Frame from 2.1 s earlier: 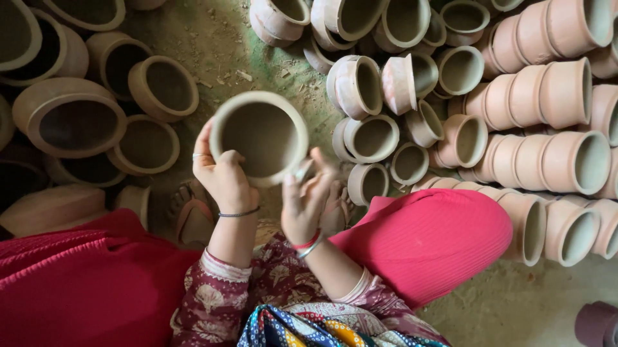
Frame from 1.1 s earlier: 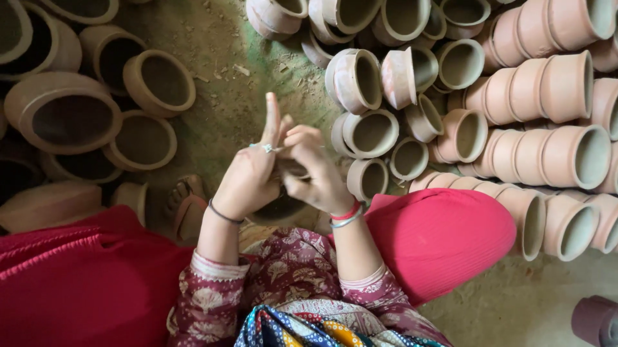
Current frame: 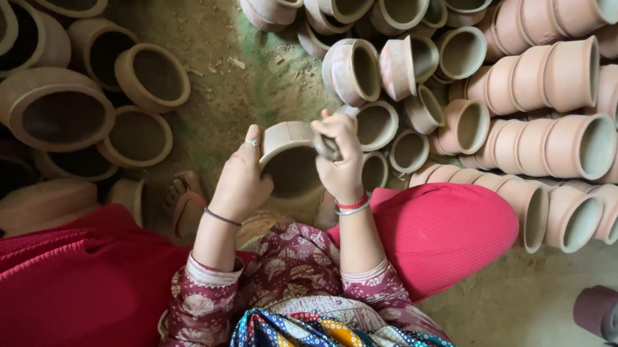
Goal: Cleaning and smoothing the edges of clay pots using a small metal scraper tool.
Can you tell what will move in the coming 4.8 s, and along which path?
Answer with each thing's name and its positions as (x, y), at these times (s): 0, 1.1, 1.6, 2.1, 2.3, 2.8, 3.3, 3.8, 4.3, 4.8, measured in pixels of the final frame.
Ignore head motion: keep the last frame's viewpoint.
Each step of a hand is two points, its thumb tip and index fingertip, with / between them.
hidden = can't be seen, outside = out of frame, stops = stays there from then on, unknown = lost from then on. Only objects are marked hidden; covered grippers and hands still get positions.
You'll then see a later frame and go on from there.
small round clay pot: (290, 162) (317, 135) (299, 133) (292, 143) (289, 143) (277, 136) (281, 141) (274, 142) (272, 139) (282, 143)
metal ring scraper: (326, 146) hidden hidden (309, 153) (309, 158) (294, 169) (298, 169) (305, 166) (297, 173) (304, 149)
left hand: (263, 172)/(255, 125) (309, 170)/(278, 100) (292, 139)/(286, 146) (277, 133)/(270, 162) (275, 134)/(269, 165) (238, 123)/(246, 162) (239, 124)/(246, 161) (229, 121)/(241, 154) (222, 120)/(235, 152) (267, 131)/(262, 165)
right hand: (323, 148)/(315, 127) (328, 117)/(302, 100) (352, 117)/(339, 101) (284, 156)/(312, 123) (285, 160)/(311, 128) (273, 173)/(295, 141) (269, 174)/(298, 138) (282, 172)/(305, 135) (277, 172)/(299, 145) (283, 156)/(301, 125)

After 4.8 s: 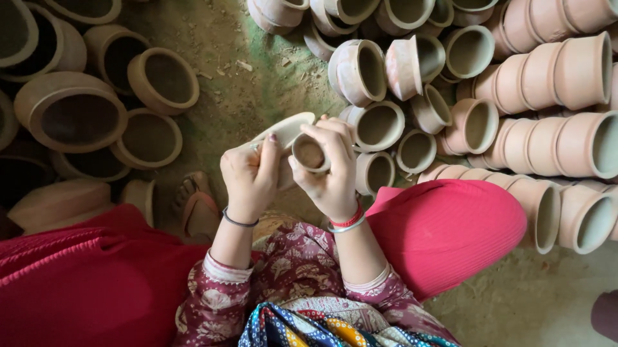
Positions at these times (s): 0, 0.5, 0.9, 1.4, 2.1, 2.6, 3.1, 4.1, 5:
small round clay pot: (288, 147) (327, 160) (307, 152) (295, 146) (293, 143) (305, 145) (304, 174) (288, 156) (305, 151)
metal ring scraper: (310, 152) (334, 150) (353, 148) (325, 161) (317, 172) (378, 130) (354, 154) (337, 151) (341, 152)
left hand: (273, 135)/(268, 169) (316, 175)/(285, 179) (312, 148)/(284, 168) (295, 144)/(268, 173) (252, 122)/(257, 154) (262, 156)/(290, 129) (257, 189)/(294, 136) (269, 187)/(281, 131) (314, 204)/(321, 174)
right hand: (289, 159)/(306, 128) (364, 121)/(347, 101) (345, 150)/(356, 121) (305, 160)/(325, 140) (293, 169)/(320, 147) (389, 147)/(371, 122) (357, 173)/(332, 134) (334, 161)/(321, 124) (340, 121)/(320, 105)

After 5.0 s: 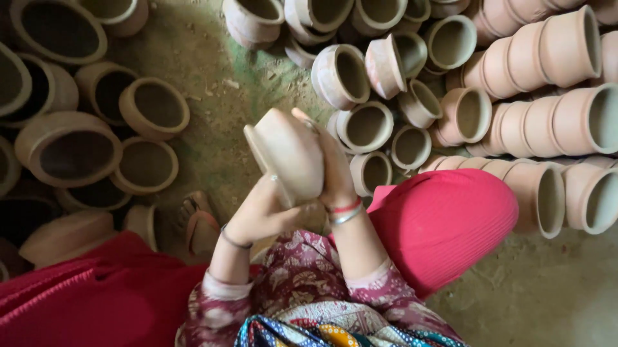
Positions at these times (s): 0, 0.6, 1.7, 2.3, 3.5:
small round clay pot: (286, 158) (270, 163) (270, 167) (270, 167) (274, 172)
metal ring scraper: (316, 156) (319, 156) (306, 163) (306, 165) (325, 161)
left hand: (300, 210)/(303, 179) (293, 212)/(287, 154) (296, 210)/(292, 160) (293, 213)/(293, 157) (240, 211)/(266, 159)
right hand: (317, 125)/(297, 112) (318, 169)/(300, 134) (305, 171)/(289, 144) (304, 173)/(286, 147) (328, 181)/(308, 147)

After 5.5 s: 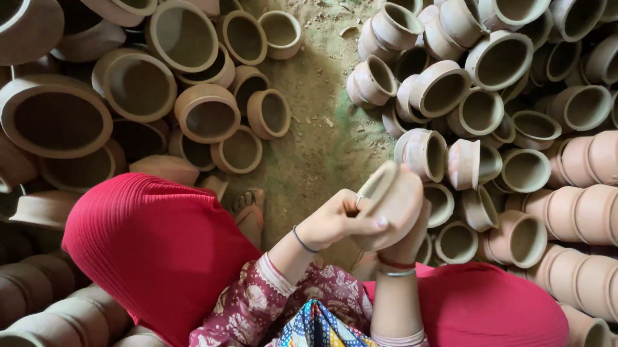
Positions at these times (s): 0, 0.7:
small round clay pot: (388, 205) (370, 176)
left hand: (377, 217)/(378, 224) (336, 159)/(347, 182)
right hand: (425, 194)/(400, 172) (337, 201)/(374, 177)

